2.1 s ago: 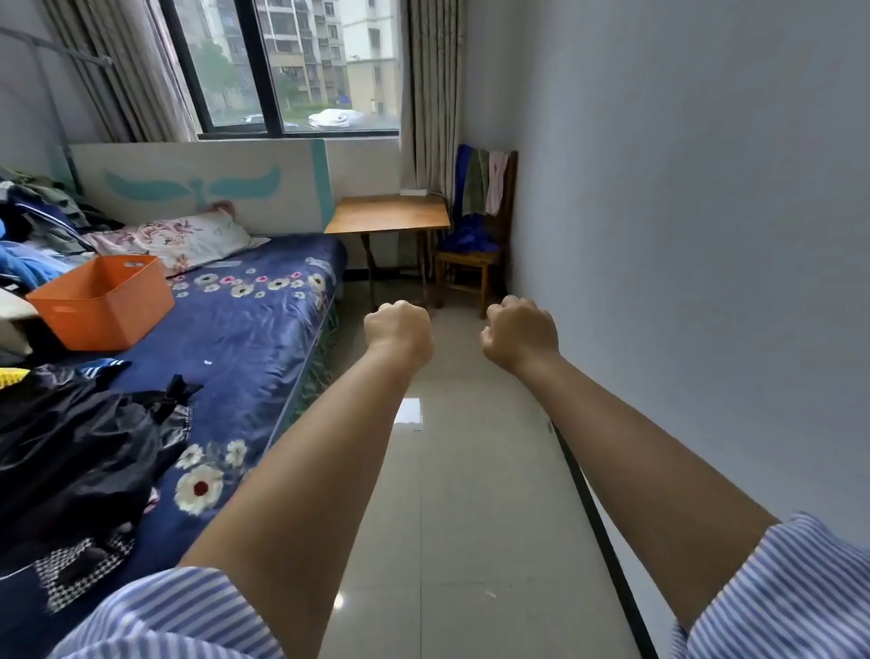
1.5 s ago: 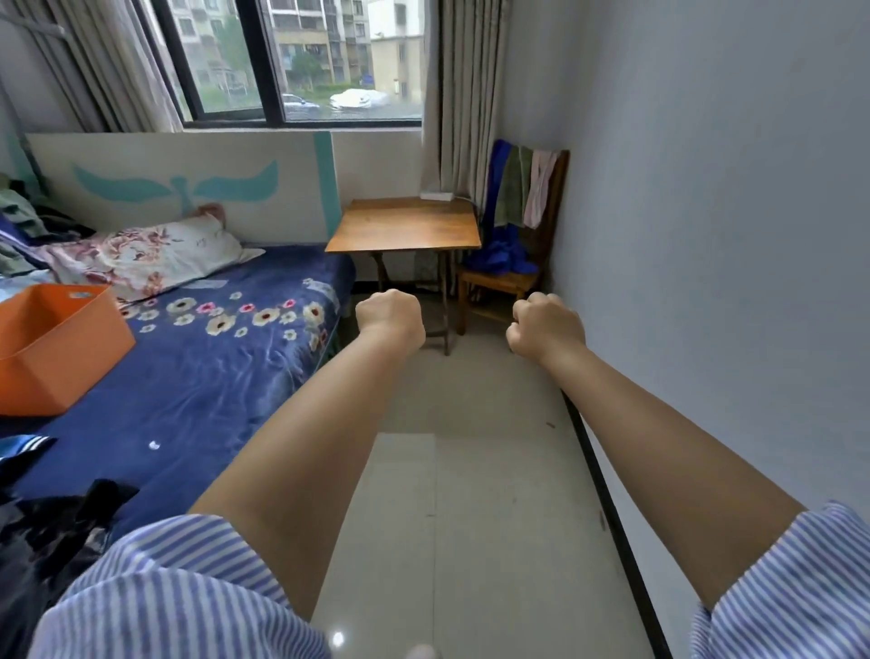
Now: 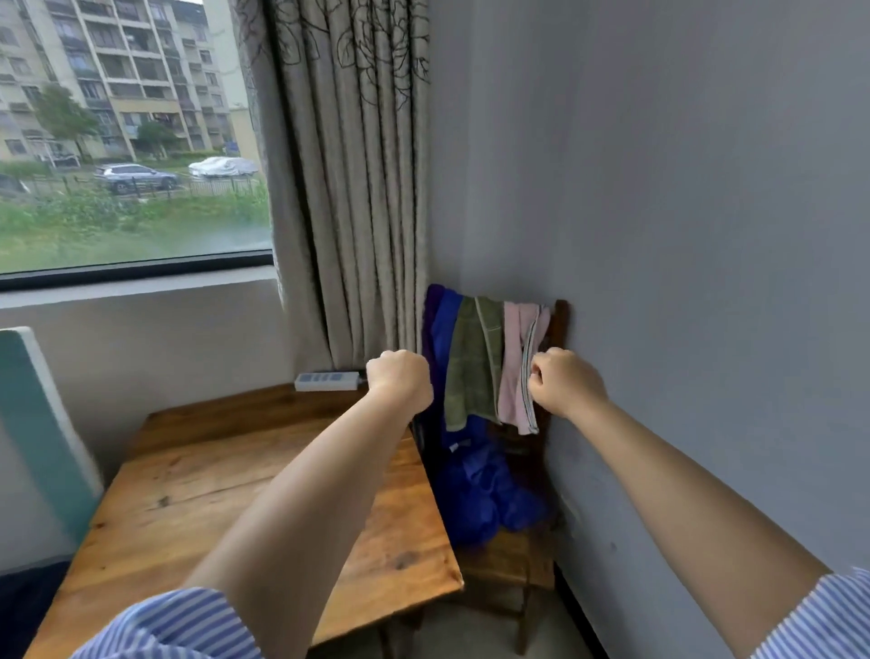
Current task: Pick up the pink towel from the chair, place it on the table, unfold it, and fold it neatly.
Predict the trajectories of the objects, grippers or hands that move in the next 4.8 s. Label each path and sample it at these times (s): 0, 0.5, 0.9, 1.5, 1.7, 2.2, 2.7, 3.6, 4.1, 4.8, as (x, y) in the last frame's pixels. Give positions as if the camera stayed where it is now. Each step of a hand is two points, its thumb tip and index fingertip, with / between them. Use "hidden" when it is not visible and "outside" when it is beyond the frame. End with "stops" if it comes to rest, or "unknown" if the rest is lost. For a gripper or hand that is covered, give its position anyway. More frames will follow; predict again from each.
pink towel with striped edges: (519, 364) (519, 364) (521, 356) (520, 359) (520, 342) (454, 296) (293, 457) (313, 563) (321, 560) (319, 548)
left hand: (413, 378)/(409, 375) (475, 311)/(475, 320) (514, 304)/(505, 310) (507, 306)/(503, 311) (506, 288)/(506, 296) (425, 244)/(427, 247) (229, 381)/(227, 385) (244, 621)/(259, 608) (297, 587)/(299, 597) (241, 582)/(237, 575)
right hand: (538, 370)/(540, 368) (547, 304)/(550, 311) (534, 302)/(539, 308) (538, 308)/(538, 311) (537, 290)/(538, 291) (471, 241)/(472, 246) (352, 358)/(352, 360) (394, 526)/(398, 537) (394, 523)/(396, 535) (401, 505)/(398, 511)

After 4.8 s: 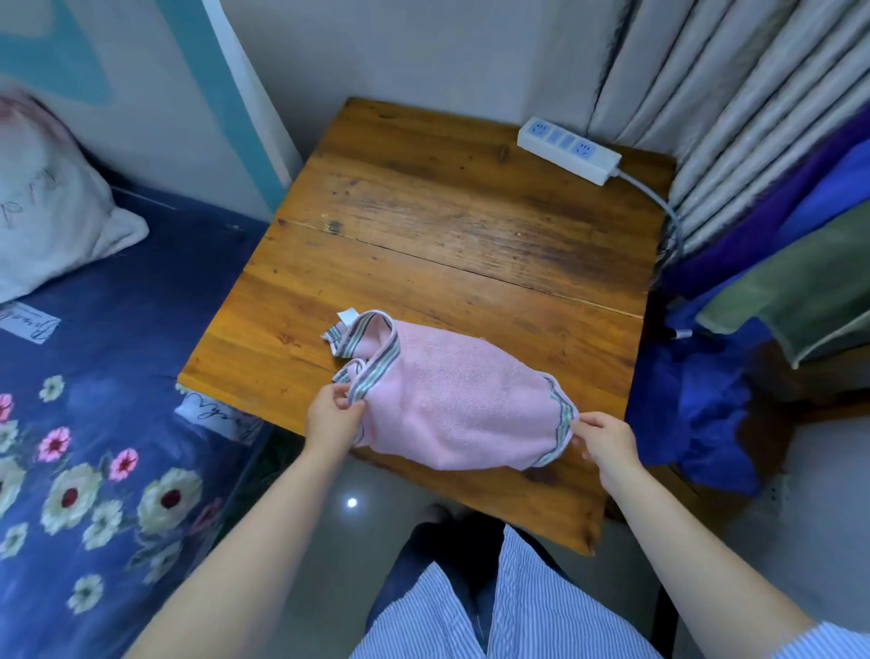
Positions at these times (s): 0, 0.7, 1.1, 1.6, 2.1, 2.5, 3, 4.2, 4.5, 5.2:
pink towel with striped edges: (455, 394) (419, 106) (407, 63) (405, 322) (395, 358) (390, 361) (404, 345) (391, 352) (393, 348) (383, 341)
left hand: (360, 402)/(358, 394) outside outside/(238, 17) (277, 348)/(273, 356) (261, 401)/(258, 403) (305, 298)/(310, 298) (370, 240)/(374, 236) (313, 261)/(316, 264) (331, 253)/(333, 253) (306, 223)/(318, 222)
right hand: (574, 422)/(564, 423) outside (575, 78)/(565, 86) (489, 421)/(492, 424) (476, 460)/(472, 472) (472, 352)/(477, 353) (471, 280)/(476, 270) (485, 272)/(480, 279) (483, 271)/(481, 280) (483, 260)/(484, 257)

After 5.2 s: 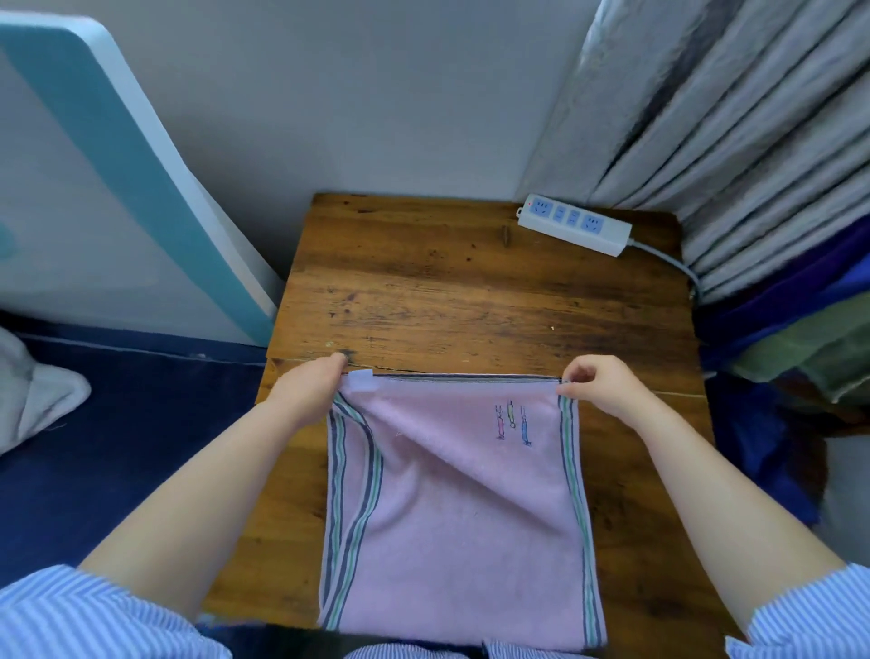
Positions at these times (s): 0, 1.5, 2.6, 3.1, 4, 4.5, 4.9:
pink towel with striped edges: (459, 505) (518, 344) (462, 194) (467, 373) (465, 432) stops
left hand: (326, 379)/(337, 371) (300, 182)/(320, 171) (215, 80)/(234, 83) (328, 441)/(353, 425) (366, 471)/(377, 463) (384, 330)/(385, 314) (367, 317)/(366, 316)
right hand: (550, 388)/(558, 391) (805, 284)/(778, 282) (717, 124)/(697, 112) (595, 468)/(573, 447) (542, 472)/(544, 468) (561, 333)/(569, 330) (570, 326)/(568, 327)

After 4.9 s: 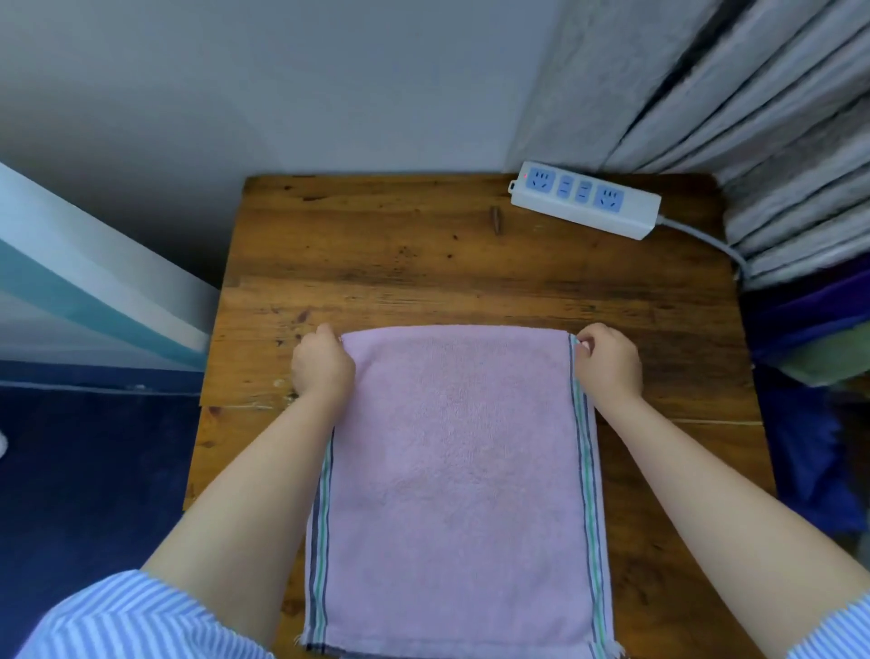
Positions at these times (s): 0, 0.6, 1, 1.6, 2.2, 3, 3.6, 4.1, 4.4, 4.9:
pink towel with striped edges: (458, 482) (456, 475) (456, 475) (456, 475) (456, 475) (451, 486) (449, 501) (442, 567) (452, 503) (458, 473)
left hand: (323, 344)/(324, 339) (342, 320)/(328, 303) (425, 359)/(419, 326) (397, 371)/(377, 329) (364, 545)/(349, 499) (363, 658)/(355, 616) (319, 634)/(316, 620) (292, 600)/(290, 614) (308, 440)/(312, 425) (325, 385)/(320, 373)
right hand: (586, 339)/(581, 339) (555, 360)/(560, 329) (465, 364)/(465, 326) (511, 377)/(529, 331) (562, 566)/(575, 518) (581, 652)/(564, 625) (586, 647)/(572, 626) (584, 613)/(600, 654) (593, 455)/(592, 440) (585, 393)/(581, 386)

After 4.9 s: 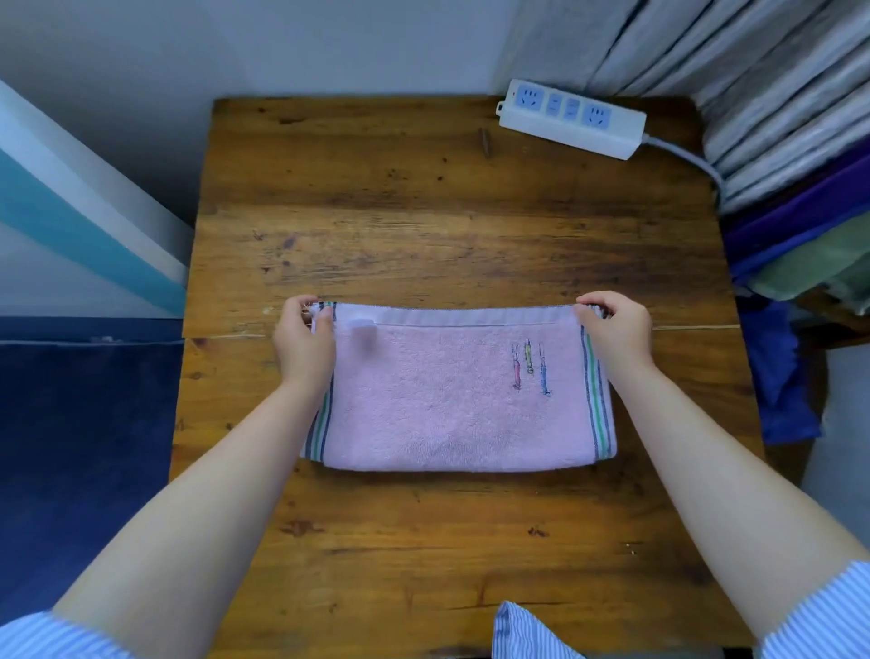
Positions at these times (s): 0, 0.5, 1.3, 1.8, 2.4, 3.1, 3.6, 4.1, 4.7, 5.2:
pink towel with striped edges: (459, 389) (459, 390) (459, 392) (459, 397) (459, 397) (490, 410) (503, 409) (521, 403) (473, 427) (466, 417)
left hand: (319, 305)/(313, 296) (324, 311)/(296, 306) (305, 414)/(309, 444) (317, 426)/(304, 417) (416, 460)/(391, 394) (555, 344)/(575, 324) (583, 315)/(590, 322) (550, 285)/(553, 267) (371, 369)/(388, 359) (353, 388)/(389, 373)
right hand: (580, 303)/(575, 298) (576, 310)/(597, 293) (607, 411)/(605, 438) (600, 423)/(614, 424) (499, 440)/(523, 389) (580, 444)/(603, 424) (618, 435)/(627, 405) (672, 378)/(665, 375) (490, 514)/(482, 510) (456, 548)/(439, 525)

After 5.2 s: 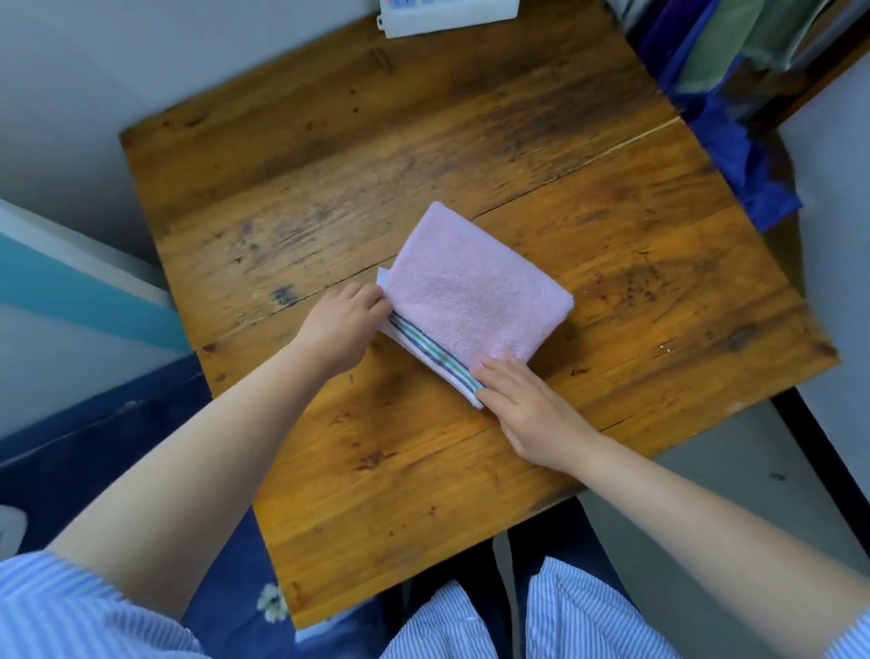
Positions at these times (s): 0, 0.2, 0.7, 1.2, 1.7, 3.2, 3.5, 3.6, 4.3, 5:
pink towel with striped edges: (472, 302) (468, 300) (447, 314) (469, 307) (482, 316) hidden hidden hidden hidden outside
left hand: (362, 321)/(388, 298) (378, 325)/(377, 297) (435, 338)/(386, 310) (381, 315)/(361, 308) (396, 339)/(390, 344) unknown
right hand: (512, 413)/(489, 398) (554, 338)/(531, 323) (467, 295)/(446, 251) (461, 258)/(441, 216) (461, 247)/(457, 225) unknown

